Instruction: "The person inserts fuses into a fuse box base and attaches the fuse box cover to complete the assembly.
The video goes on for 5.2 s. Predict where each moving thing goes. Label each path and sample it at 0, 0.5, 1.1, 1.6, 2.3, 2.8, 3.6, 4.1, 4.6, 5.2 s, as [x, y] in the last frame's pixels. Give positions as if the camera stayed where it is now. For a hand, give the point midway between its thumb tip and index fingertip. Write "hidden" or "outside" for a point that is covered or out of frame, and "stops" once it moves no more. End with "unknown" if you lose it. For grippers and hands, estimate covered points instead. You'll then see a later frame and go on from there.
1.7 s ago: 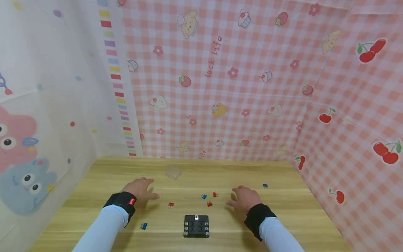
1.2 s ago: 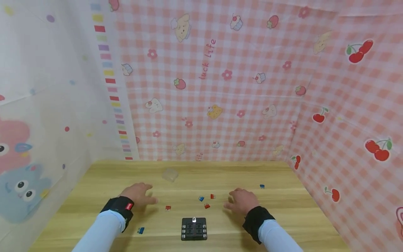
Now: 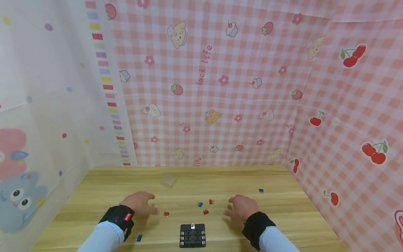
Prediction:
left hand: [158, 202] [161, 205] [165, 207] [169, 211] [173, 213] stops
right hand: [225, 204] [217, 204] [209, 207] [204, 209] stops

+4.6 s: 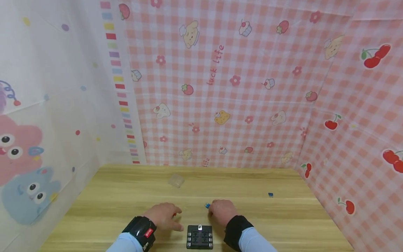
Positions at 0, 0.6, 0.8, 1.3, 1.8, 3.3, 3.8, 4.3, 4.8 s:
red blade fuse: hidden hidden hidden hidden hidden [213, 213] [212, 214] [211, 217] [208, 221]
left hand: [182, 216] [183, 216] [183, 216] [183, 216] [185, 218] [193, 222] [193, 223] [196, 227] [197, 230]

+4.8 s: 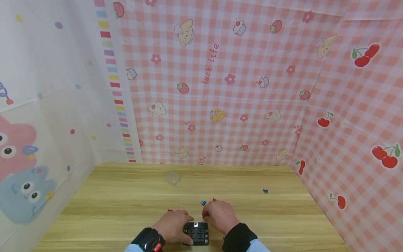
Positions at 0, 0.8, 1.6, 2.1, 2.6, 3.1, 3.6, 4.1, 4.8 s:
right hand: [202, 214] [200, 218] [199, 224] stops

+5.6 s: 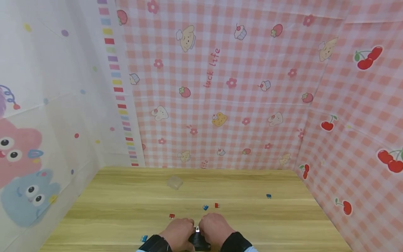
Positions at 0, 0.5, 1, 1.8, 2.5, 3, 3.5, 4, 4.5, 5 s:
right hand: [203, 229] [203, 229] [201, 228] [200, 228] [200, 228] [200, 228] [200, 229] [200, 224] [211, 213] [217, 207]

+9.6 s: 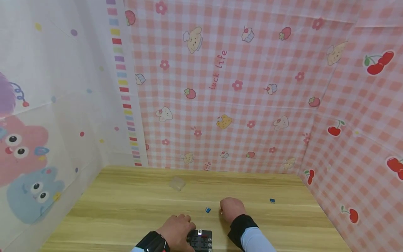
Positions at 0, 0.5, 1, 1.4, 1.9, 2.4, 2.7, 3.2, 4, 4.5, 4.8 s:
red blade fuse: [221, 211] [220, 211] [220, 211] [219, 212] [218, 214] [216, 215] [214, 217] [210, 220] [206, 225] [204, 236] [204, 239]
right hand: [222, 207] [220, 208] [219, 208] [218, 209] [217, 210] [215, 212] [212, 214] [209, 216] [205, 222] [202, 231] [202, 234]

